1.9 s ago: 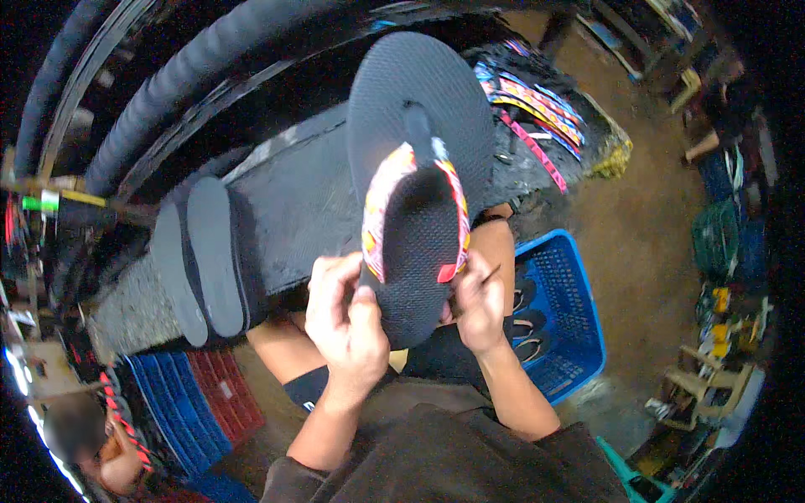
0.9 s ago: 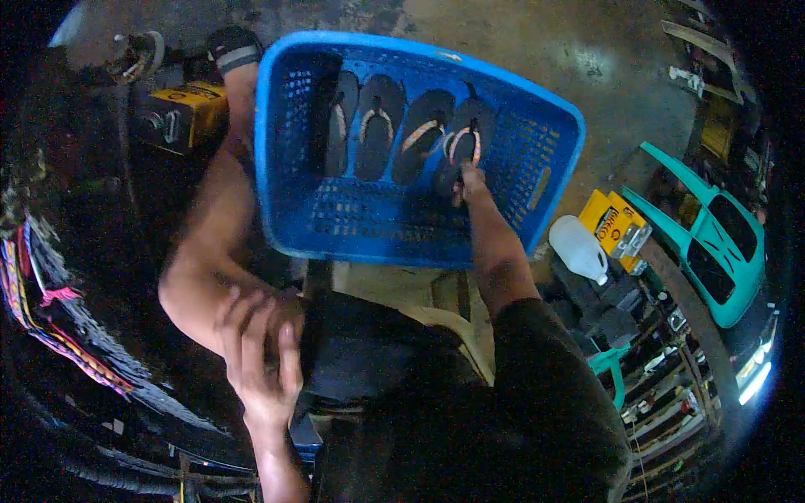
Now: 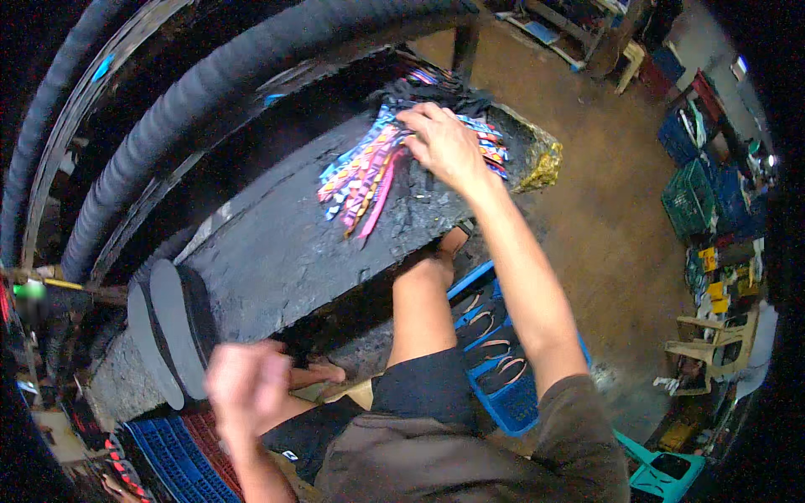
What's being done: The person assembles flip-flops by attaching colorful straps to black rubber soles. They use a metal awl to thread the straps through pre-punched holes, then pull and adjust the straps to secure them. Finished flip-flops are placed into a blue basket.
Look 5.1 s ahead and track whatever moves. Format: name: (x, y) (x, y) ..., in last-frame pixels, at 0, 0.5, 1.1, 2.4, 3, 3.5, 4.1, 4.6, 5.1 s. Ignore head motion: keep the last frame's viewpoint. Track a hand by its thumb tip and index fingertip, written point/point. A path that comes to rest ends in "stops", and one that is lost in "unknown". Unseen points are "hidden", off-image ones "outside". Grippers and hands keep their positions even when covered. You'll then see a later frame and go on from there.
black rubber sole: (148, 346) (171, 334) (353, 400) (313, 391) (313, 372) (314, 350) (305, 342) (321, 428) (317, 429)
pink and yellow patterned strap: hidden (381, 135) (234, 308) (294, 428) (316, 434) (331, 391) (333, 396) (327, 373) (326, 403)
metal awl: hidden hidden hidden (306, 393) (353, 357) (318, 356) (322, 385) (326, 415) (321, 413)
left hand: (271, 360)/(268, 352) (165, 316)/(135, 311) (295, 339)/(332, 299) (286, 380)/(295, 352) (310, 395)/(298, 363) (303, 338)/(301, 328) (309, 339)/(305, 335) (317, 440)/(310, 424) (311, 444)/(306, 424)
right hand: (412, 137)/(407, 116) (418, 106)/(421, 92) (294, 286)/(264, 274) (280, 409)/(279, 396) (317, 371)/(312, 359) (326, 366)/(315, 337) (302, 360)/(308, 359) (345, 427)/(344, 412) (338, 424)/(339, 410)

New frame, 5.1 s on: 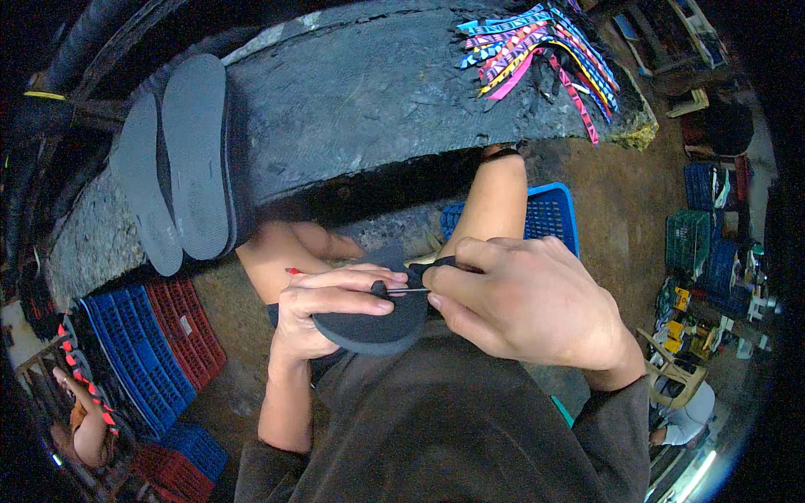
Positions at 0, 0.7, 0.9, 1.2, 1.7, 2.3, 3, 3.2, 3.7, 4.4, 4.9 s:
black rubber sole: (371, 314) (352, 291) (393, 268) (406, 269) (417, 265) (397, 255) (348, 177) (346, 164) (338, 156) (447, 172) (529, 178)
pink and yellow patterned strap: (402, 279) (372, 325) (407, 314) (483, 289) (473, 261) (416, 257) (346, 117) (351, 103) (344, 94) (468, 95) (558, 87)
metal awl: (421, 289) (405, 286) (443, 276) (455, 254) (474, 219) (457, 229) (466, 207) (449, 204) (388, 210) hidden hidden
left hand: (378, 335)/(383, 305) (304, 311)/(333, 225) (365, 271)/(400, 232) (406, 237)/(415, 231) (407, 229)/(396, 243) (432, 313)/(407, 268) (394, 232)/(352, 184) (382, 208)/(345, 171) (363, 188)/(334, 170) (453, 233)/(420, 205) (517, 232)/(493, 207)
right hand: (450, 308)/(449, 288) (382, 308)/(394, 293) (406, 291)/(415, 277) (474, 269)/(480, 250) (446, 239)/(435, 229) (421, 274)/(423, 263) (407, 212)/(413, 192) (396, 187)/(409, 168) (398, 232)/(394, 201) (466, 218)/(458, 213) (462, 280)/(454, 271)

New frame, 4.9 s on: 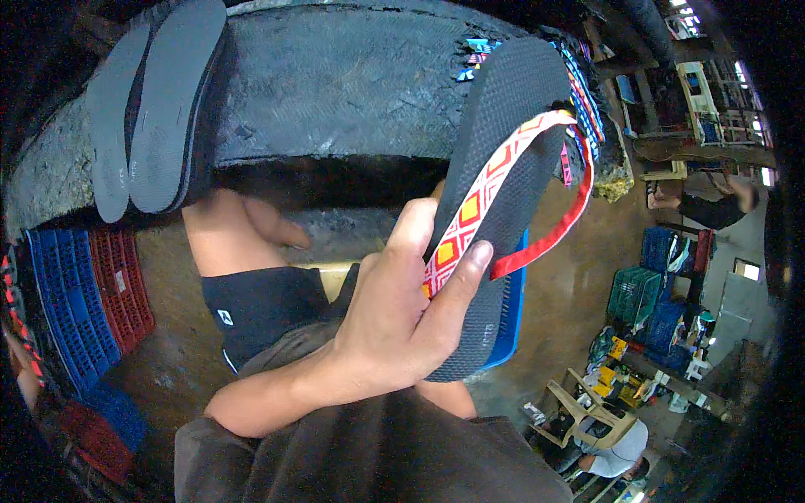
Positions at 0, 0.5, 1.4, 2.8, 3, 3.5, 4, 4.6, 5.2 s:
black rubber sole: (501, 201) (462, 165) (437, 172) (374, 139) (366, 139) (445, 162) (464, 148) (473, 284) (417, 286)
pink and yellow patterned strap: (553, 121) (506, 80) (462, 91) (390, 122) (381, 112) (479, 84) (520, 75) (477, 293) (426, 287)
left hand: (482, 250)/(461, 221) (449, 201)/(435, 173) (385, 222)/(379, 192) (349, 181)/(346, 175) (337, 176)/(339, 172) (352, 206)/(378, 198) (376, 173)/(398, 158) (471, 305)/(481, 278) (478, 293)/(485, 276)
right hand: (408, 289)/(401, 279) (439, 218)/(436, 210) (429, 207)/(436, 188) (366, 238)/(375, 203) (342, 227)/(346, 208) (390, 221)/(387, 191) (440, 215)/(436, 189) (467, 290)/(459, 287) (413, 284)/(401, 289)

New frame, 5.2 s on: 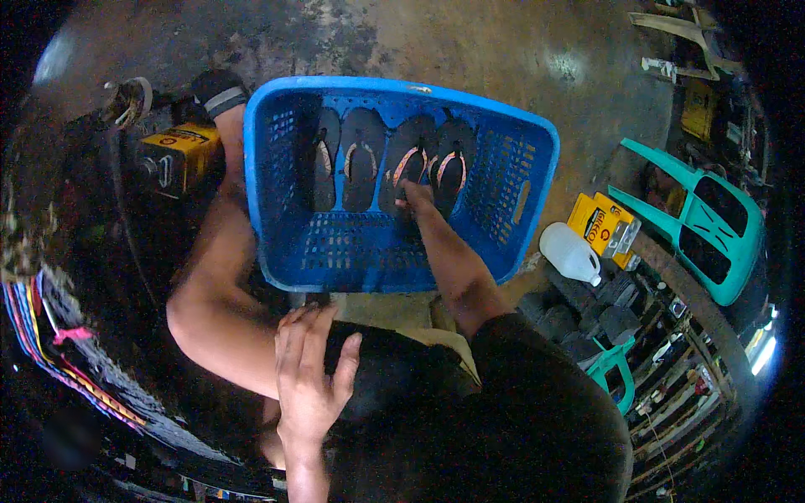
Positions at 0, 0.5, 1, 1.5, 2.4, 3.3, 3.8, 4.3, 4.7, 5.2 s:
black rubber sole: (409, 163) (378, 273) (378, 273) hidden hidden hidden hidden hidden hidden hidden
pink and yellow patterned strap: (414, 152) (399, 204) (399, 204) hidden hidden hidden hidden hidden hidden hidden
black rubber sole: (224, 485) (224, 485) (224, 485) (218, 481) outside outside (269, 499) (253, 499) outside (258, 449)
blue patterned strap: hidden (43, 362) (44, 304) hidden outside (281, 498) (280, 494) (293, 501) outside (290, 445)
metal awl: hidden hidden hidden hidden outside outside (217, 499) outside outside (254, 462)
left hand: (351, 341)/(330, 309) (336, 436)/(310, 420) outside (208, 465)/(205, 484) outside/(210, 486) (264, 484)/(226, 478) (264, 485)/(226, 479) (254, 490)/(232, 463) outside/(230, 497) (237, 441)/(226, 433)
right hand: (401, 179)/(405, 189) (148, 370)/(144, 352) (30, 305)/(19, 292) unknown

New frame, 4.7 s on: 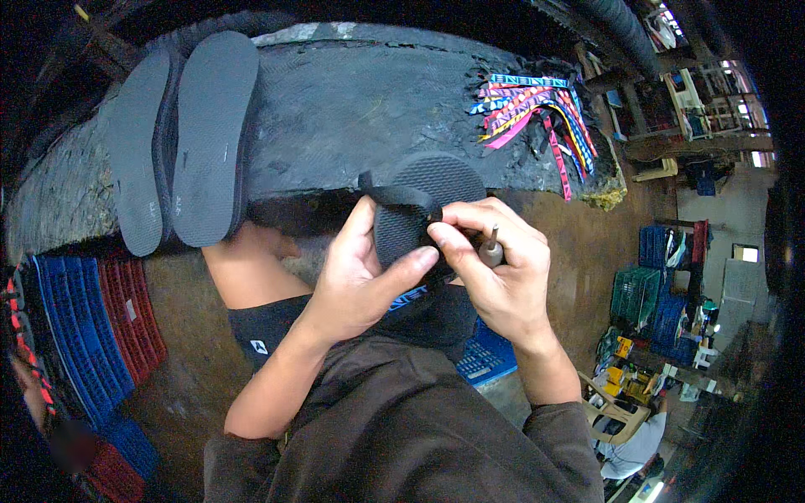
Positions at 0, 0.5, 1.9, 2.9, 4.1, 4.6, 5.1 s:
black rubber sole: (421, 239) (376, 240) (360, 289) (392, 278) (389, 268) (396, 261) (371, 205)
blue patterned strap: (413, 294) (374, 280) (381, 350) (391, 317) (435, 284) (410, 285) (358, 148)
metal awl: (492, 249) (391, 238) hidden (408, 299) (445, 233) (450, 255) (470, 217)
left hand: (426, 250)/(419, 197) (371, 206)/(367, 190) (352, 299)/(350, 264) (364, 271)/(384, 260) (378, 230)/(391, 235) (381, 306)/(380, 253) (374, 236)/(374, 198)
right hand: (441, 235)/(447, 220) (396, 267)/(397, 225) (476, 227)/(486, 213) (388, 306)/(399, 295) (420, 248)/(413, 244) (422, 286)/(414, 269) (431, 218)/(423, 211)

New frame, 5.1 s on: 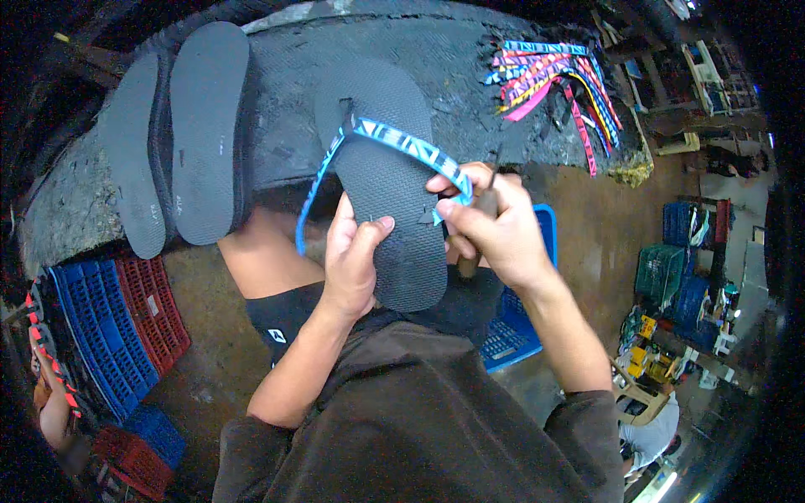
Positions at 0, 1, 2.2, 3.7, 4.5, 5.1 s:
black rubber sole: (384, 186) (360, 145) (496, 182) (399, 142) (400, 143) (462, 166)
blue patterned strap: (362, 127) (344, 106) (499, 81) (370, 108) (372, 118) (416, 84)
metal awl: (489, 197) (397, 200) hidden (427, 224) hidden hidden
left hand: (388, 220)/(387, 179) (373, 184)/(355, 163) (501, 218)/(487, 191) (393, 187)/(402, 183) (387, 184)/(385, 184) (398, 225)/(421, 214)
right hand: (446, 200)/(438, 192) (406, 225)/(406, 203) (468, 241)/(447, 219) (438, 244)/(445, 204) (413, 222)/(422, 203) (437, 240)/(425, 215)

